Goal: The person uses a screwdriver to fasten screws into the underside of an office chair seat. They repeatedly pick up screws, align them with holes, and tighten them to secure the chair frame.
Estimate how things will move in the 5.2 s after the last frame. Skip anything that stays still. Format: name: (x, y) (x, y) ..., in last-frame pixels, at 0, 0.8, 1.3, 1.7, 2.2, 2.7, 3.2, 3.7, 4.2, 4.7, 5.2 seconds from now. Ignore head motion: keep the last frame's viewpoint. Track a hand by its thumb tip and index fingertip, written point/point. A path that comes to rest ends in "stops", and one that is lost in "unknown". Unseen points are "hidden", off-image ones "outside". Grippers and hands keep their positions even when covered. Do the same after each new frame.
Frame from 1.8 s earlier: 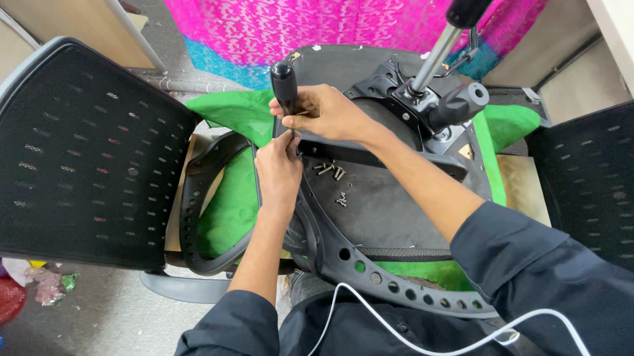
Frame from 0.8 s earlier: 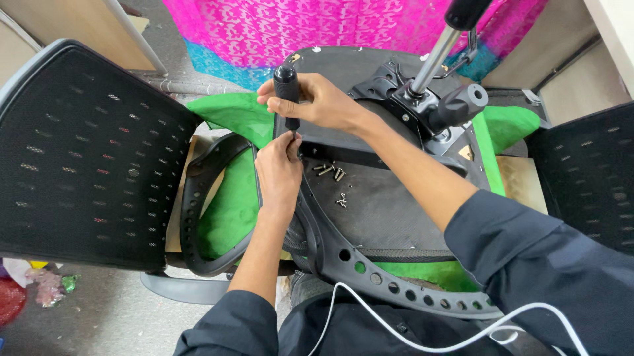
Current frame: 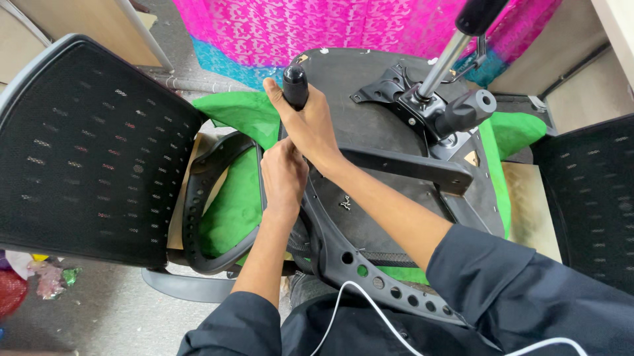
black-handled screwdriver: (296, 103) (295, 105) (294, 103) (301, 110) (295, 109) (298, 115) (295, 107) stops
right hand: (268, 85)/(292, 115) (263, 91)/(286, 101) (259, 83)/(275, 104) (277, 64)/(296, 98) (273, 57)/(279, 94) (272, 86)/(278, 106) (264, 73)/(284, 99) (276, 86)/(279, 106) (275, 75)/(290, 102) (279, 57)/(282, 103) (281, 66)/(290, 102)

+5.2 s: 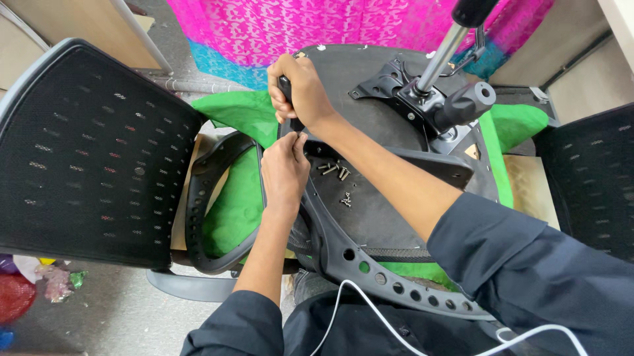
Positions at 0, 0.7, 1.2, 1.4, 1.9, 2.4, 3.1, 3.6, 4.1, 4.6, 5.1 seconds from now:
black-handled screwdriver: (292, 107) (301, 109) (292, 105) (295, 108) (300, 106) (293, 107) (299, 109) (322, 98) (425, 137) (442, 169) (445, 188)
black plastic armrest with holes: (332, 243) (329, 244) (334, 238) (335, 238) (336, 240) (336, 242) (335, 246) (342, 247) (357, 239) stops
left hand: (302, 134)/(296, 145) (304, 137)/(300, 142) (302, 136)/(300, 137) (303, 134)/(301, 139) (303, 136)/(299, 141) (302, 136)/(299, 145) (304, 136)/(302, 133) (302, 146)/(297, 126) (329, 165)/(333, 159) (341, 195)/(341, 192) (351, 187)/(346, 187)
right hand: (276, 63)/(287, 99) (282, 73)/(298, 105) (287, 56)/(289, 94) (275, 56)/(277, 91) (280, 71)/(299, 100) (273, 61)/(279, 96) (286, 63)/(296, 95) (310, 50)/(315, 77) (427, 112)/(435, 107) (456, 145)/(453, 135) (466, 175)/(452, 183)

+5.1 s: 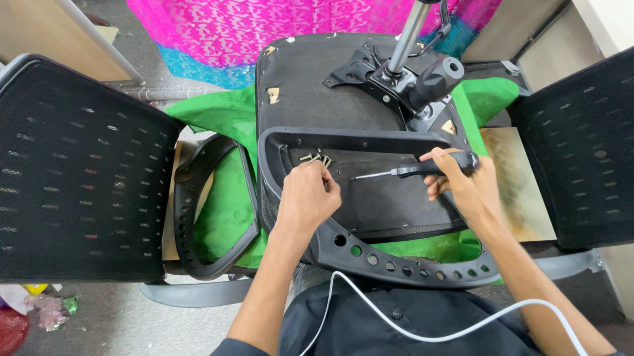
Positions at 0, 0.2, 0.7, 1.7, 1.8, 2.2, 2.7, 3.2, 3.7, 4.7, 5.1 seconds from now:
black-handled screwdriver: (420, 169) (427, 172) (444, 165) (444, 162) (444, 161) (435, 162) (435, 159) (404, 150) (325, 131) (296, 129) (296, 128)
black plastic armrest with holes: (324, 230) (324, 230) (324, 230) (324, 230) (324, 230) (324, 230) (324, 230) (318, 227) (311, 227) stops
small metal screw: hidden hidden (343, 162) (348, 159) (349, 158) (346, 154) (347, 150) (332, 159) (291, 177) hidden hidden
left hand: (329, 178)/(325, 179) (338, 179)/(335, 187) (333, 161)/(340, 163) (337, 159)/(345, 159) (338, 158)/(346, 158) (336, 157)/(342, 152) (336, 156)/(343, 148) (276, 168)/(260, 143) (275, 179)/(256, 151) stops
right hand: (438, 154)/(427, 163) (458, 157)/(438, 165) (498, 150)/(463, 159) (496, 147)/(463, 157) (493, 145)/(462, 155) (467, 148)/(457, 160) (476, 144)/(456, 157) (417, 150)/(411, 142) (319, 126)/(327, 131) (283, 138)/(302, 135) (283, 138)/(308, 133)

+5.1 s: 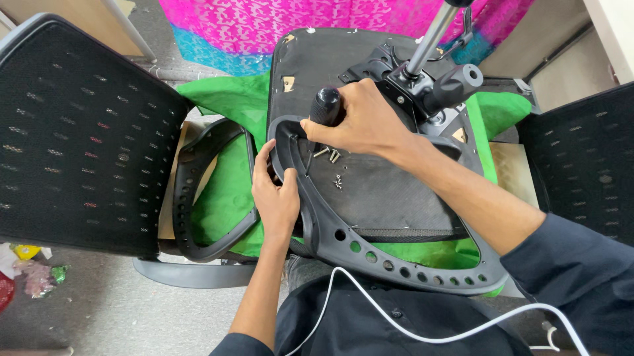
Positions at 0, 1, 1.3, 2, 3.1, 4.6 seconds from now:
black-handled screwdriver: (320, 120) (304, 127) (305, 128) (315, 126) (299, 132) (313, 133)
left hand: (288, 171)/(272, 141) (309, 154)/(300, 139) (308, 158)/(308, 143) (310, 154)/(307, 135) (304, 156)/(293, 134) (310, 159)/(302, 136)
right hand: (306, 127)/(331, 126) (300, 153)/(297, 122) (303, 160)/(302, 130) (303, 161)/(302, 124) (299, 161)/(310, 135) (284, 162)/(299, 131)

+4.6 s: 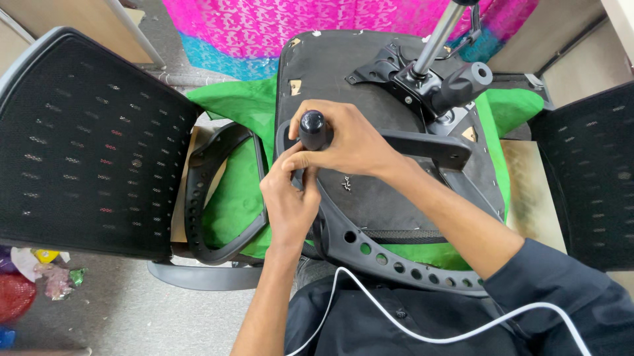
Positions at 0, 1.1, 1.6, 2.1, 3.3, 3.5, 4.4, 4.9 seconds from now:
black-handled screwdriver: (313, 136) (302, 133) (324, 135) (315, 128) (292, 149) (295, 141) (306, 142) (307, 137)
left hand: (312, 162)/(304, 140) (312, 154)/(296, 144) (321, 161)/(311, 141) (316, 165)/(299, 140) (304, 171)/(301, 164) (312, 175)/(290, 150) (311, 170)/(305, 167) (317, 171)/(301, 151)
right hand: (286, 166)/(300, 135) (291, 153)/(314, 121) (313, 103)/(291, 129) (294, 96)/(302, 129) (285, 117)/(286, 154) (298, 107)/(289, 143) (285, 102)/(297, 150) (310, 96)/(301, 126)

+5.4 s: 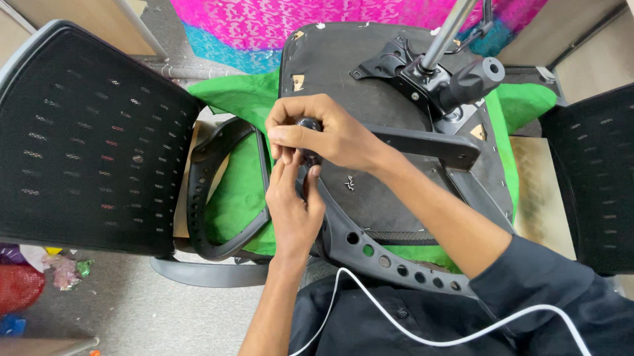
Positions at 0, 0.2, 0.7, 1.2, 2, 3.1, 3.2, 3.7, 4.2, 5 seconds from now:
black-handled screwdriver: (310, 139) (310, 146) (303, 140) (310, 153) (300, 141) (312, 135) (308, 135) (308, 144) (303, 139) (305, 148)
right hand: (278, 134)/(283, 148) (281, 118)/(287, 155) (295, 98)/(294, 138) (286, 144)/(278, 163) (294, 99)/(291, 134) (314, 96)/(301, 133) (312, 94)/(298, 133) (295, 116)/(281, 139) (283, 104)/(297, 140) (284, 123)/(283, 149)

